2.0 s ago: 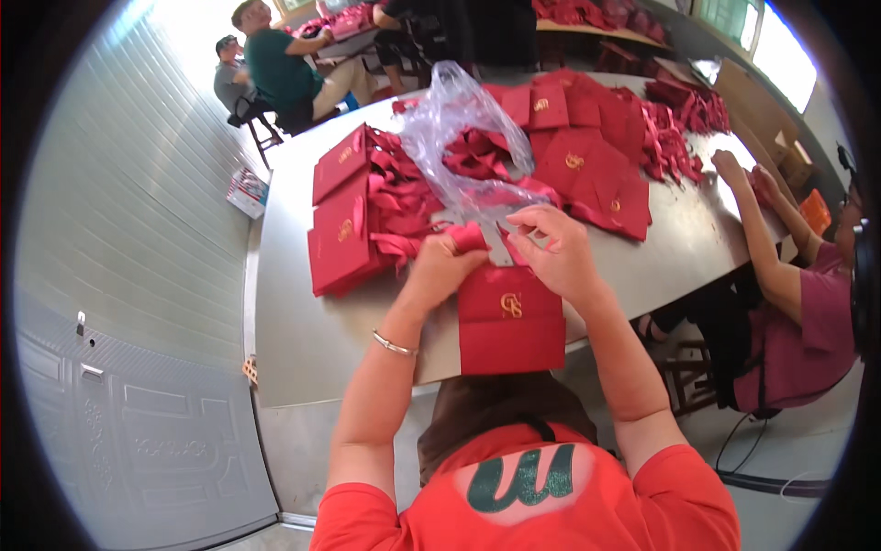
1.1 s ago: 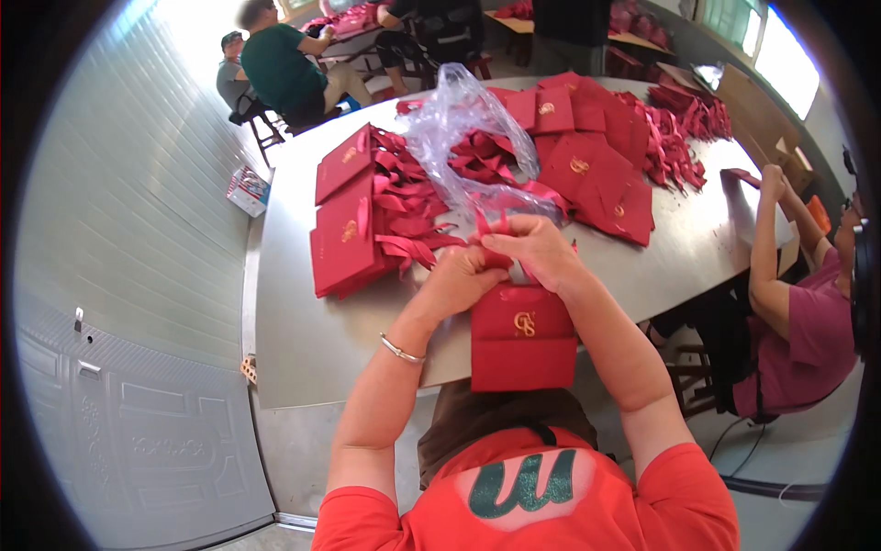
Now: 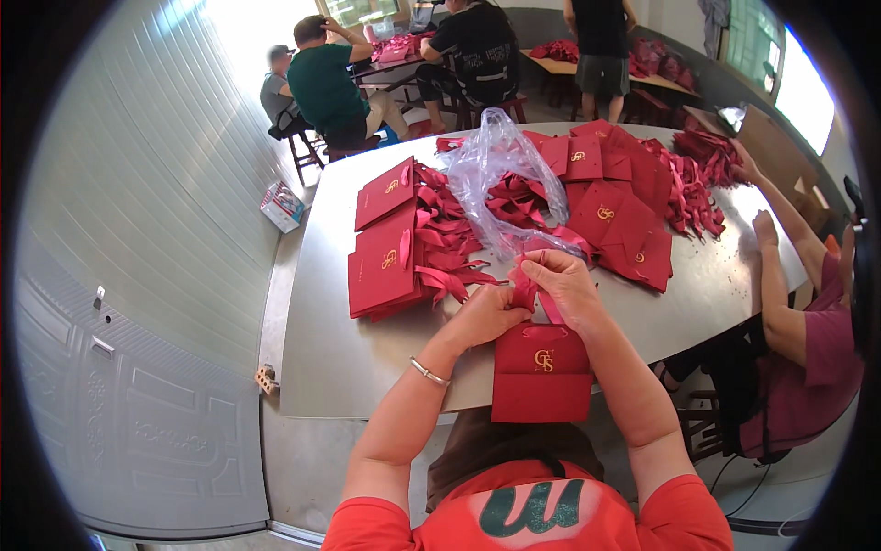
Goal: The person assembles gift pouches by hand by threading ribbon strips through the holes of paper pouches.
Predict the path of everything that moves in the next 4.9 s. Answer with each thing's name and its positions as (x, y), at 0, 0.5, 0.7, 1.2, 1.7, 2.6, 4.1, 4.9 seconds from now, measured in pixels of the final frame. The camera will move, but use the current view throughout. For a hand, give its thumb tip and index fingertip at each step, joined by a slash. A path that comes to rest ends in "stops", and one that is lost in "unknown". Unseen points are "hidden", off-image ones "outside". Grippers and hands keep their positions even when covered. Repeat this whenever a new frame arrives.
left hand: (526, 314)/(528, 311) (516, 307)/(518, 303) (521, 305)/(524, 302) (520, 307)/(521, 303) (518, 310)/(513, 305) (543, 331)/(546, 319) (541, 309)/(533, 302) (543, 307)/(538, 296)
right hand: (525, 264)/(516, 260) (531, 334)/(535, 319) (529, 336)/(533, 326) (534, 325)/(537, 322) (543, 325)/(546, 320) (563, 316)/(571, 320) (569, 310)/(576, 309) (570, 320)/(581, 305)

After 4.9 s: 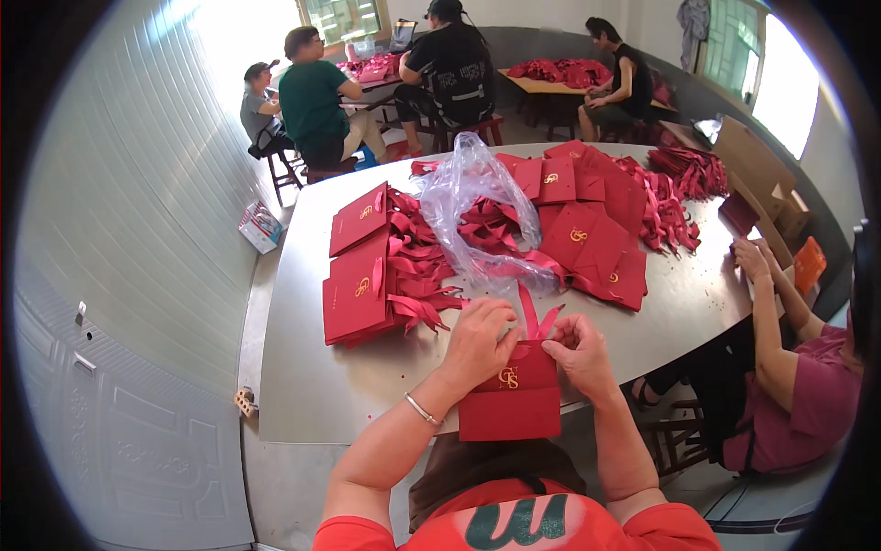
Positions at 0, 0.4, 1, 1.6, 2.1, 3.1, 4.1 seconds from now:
red paper pouch with ribbon handles: (509, 391) (524, 380) (516, 395) (519, 408) (518, 408) (338, 183) (359, 225)
left hand: (517, 331)/(511, 320) (494, 307)/(485, 298) (505, 342)/(504, 339) (504, 333)/(509, 329) (503, 316)/(506, 316) (497, 320)/(497, 308) (500, 314)/(504, 317)
right hand: (545, 343)/(555, 328) (563, 327)/(568, 318) (550, 341)/(554, 329) (528, 336)/(539, 306) (526, 382)/(527, 327) (360, 176)/(375, 170) (445, 278)/(453, 246)

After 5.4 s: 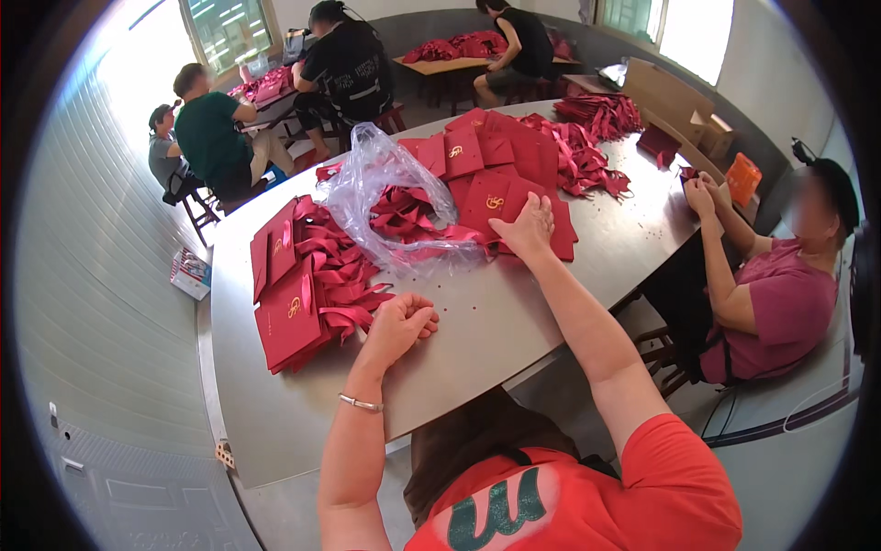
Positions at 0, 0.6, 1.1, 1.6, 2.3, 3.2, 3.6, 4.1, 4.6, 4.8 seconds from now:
red paper pouch with gold logo: (504, 208) (486, 238) (452, 284) (448, 285) (451, 286) (455, 278) (448, 297) (450, 318) (444, 330) (444, 334)
left hand: (429, 309)/(432, 308) (440, 303)/(444, 301) (413, 286)/(427, 295) (408, 290)/(424, 297) (414, 304)/(404, 304) (425, 299)/(427, 301) (416, 303)/(419, 294) (418, 307)/(418, 302) (401, 281)/(417, 294) (394, 278)/(418, 301)
right hand: (494, 221)/(535, 193) (497, 260)/(520, 219) (466, 305)/(484, 260) (466, 305)/(486, 258) (474, 307)/(492, 258) (472, 305)/(496, 256) (460, 315)/(493, 246) (468, 326)/(481, 267) (466, 326)/(478, 286) (466, 329)/(480, 289)

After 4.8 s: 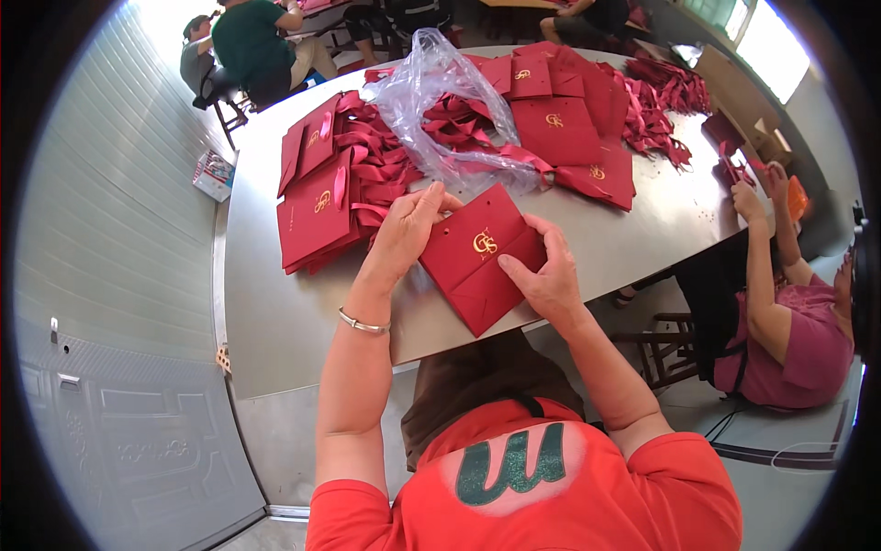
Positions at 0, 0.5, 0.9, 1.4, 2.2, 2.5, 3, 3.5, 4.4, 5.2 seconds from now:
red paper pouch with gold logo: (483, 258) (484, 256) (484, 254) (496, 282) (496, 268) (494, 267) (494, 276) (491, 278) (486, 290) (495, 283)
red satin ribbon strip: hidden hidden hidden (480, 134) (581, 179) (612, 163) (530, 275) (525, 283) (534, 292) (562, 305)
left hand: (441, 185)/(461, 216) (443, 219)/(456, 220) (448, 222)/(458, 213) (470, 244)/(460, 235) (473, 231)/(466, 220) (472, 229)/(466, 218) (476, 233)/(470, 224) (479, 226)/(473, 223) (488, 233)/(471, 232) (483, 229)/(488, 228)
right hand: (505, 257)/(528, 218) (503, 257)/(531, 217) (506, 257)/(530, 218) (483, 129)/(485, 116) (565, 98)/(553, 76) (612, 99)/(612, 75) (495, 220)/(490, 216) (492, 219)/(487, 210) (507, 212)/(495, 208) (515, 229)/(517, 227)

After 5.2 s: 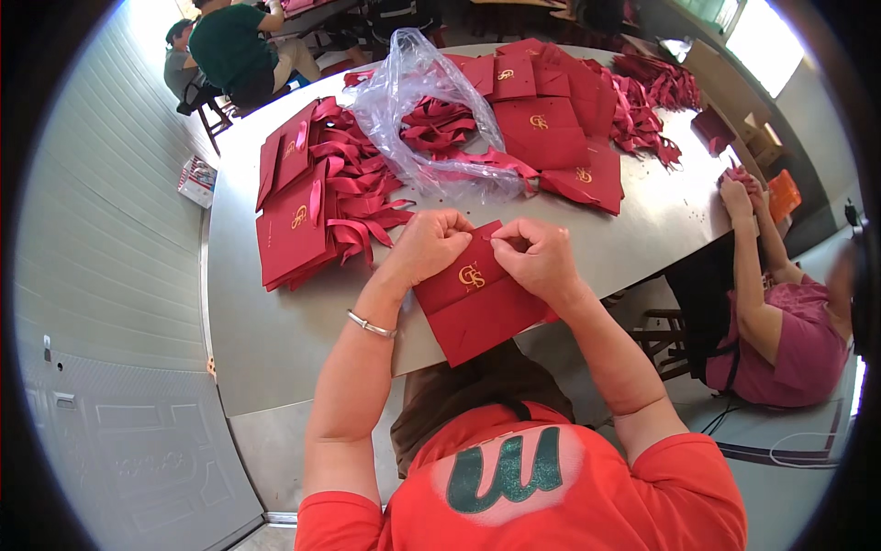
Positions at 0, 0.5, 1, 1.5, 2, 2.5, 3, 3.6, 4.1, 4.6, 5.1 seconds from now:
red paper pouch with gold logo: (479, 293) (480, 296) (480, 302) (483, 312) (485, 318) (488, 320) (483, 318) (490, 328) (489, 324) (481, 321) (483, 328)
red satin ribbon strip: (548, 315) (553, 304) (558, 292) (562, 280) (562, 280) (564, 281) (555, 288) (550, 312) (538, 285) (526, 295) (524, 289)
left hand: (465, 238)/(470, 237) (466, 238)/(466, 234) (469, 248)/(470, 241) (479, 258)/(478, 247) (480, 264)/(478, 255) (488, 267)/(486, 257) (489, 267)/(491, 257) (497, 279)/(500, 268) (492, 273)/(491, 268) (485, 270)/(479, 265) (489, 278)/(486, 270)
right hand: (498, 239)/(501, 236) (493, 242)/(497, 241) (490, 242)/(495, 233) (499, 260)/(501, 241) (503, 271)/(503, 252) (506, 276)/(500, 254) (506, 242)/(499, 246) (513, 269)/(499, 258) (493, 212)/(492, 202) (496, 202)/(499, 196) (542, 297)/(550, 291)

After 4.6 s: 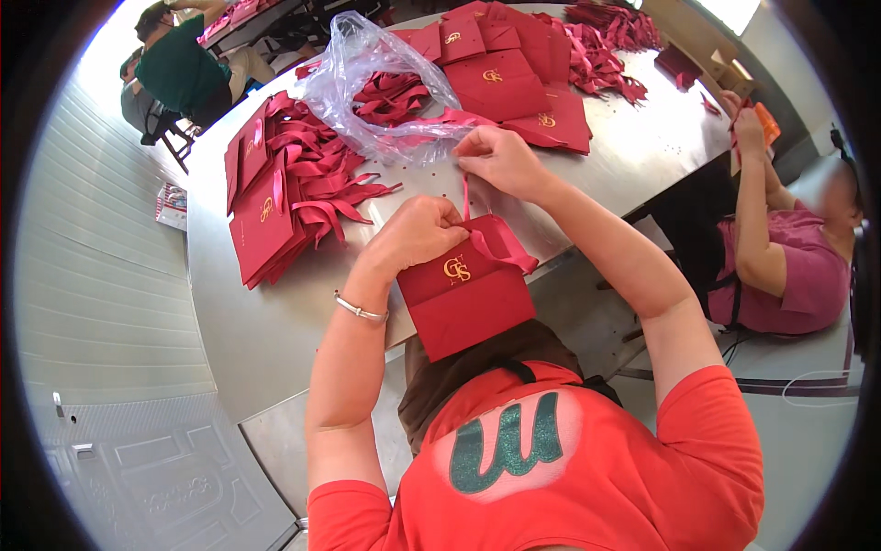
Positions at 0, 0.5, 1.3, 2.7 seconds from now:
red paper pouch with gold logo: (464, 287) (467, 293) (469, 284) (453, 255)
red satin ribbon strip: (507, 252) (501, 245) (521, 230) (484, 201)
left hand: (460, 233)/(453, 230) (465, 241)/(461, 234) (463, 234)/(458, 230) (435, 178)/(433, 169)
right hand: (459, 164)/(462, 157) (521, 250)/(529, 243) (583, 216)/(575, 209) (510, 161)/(512, 146)

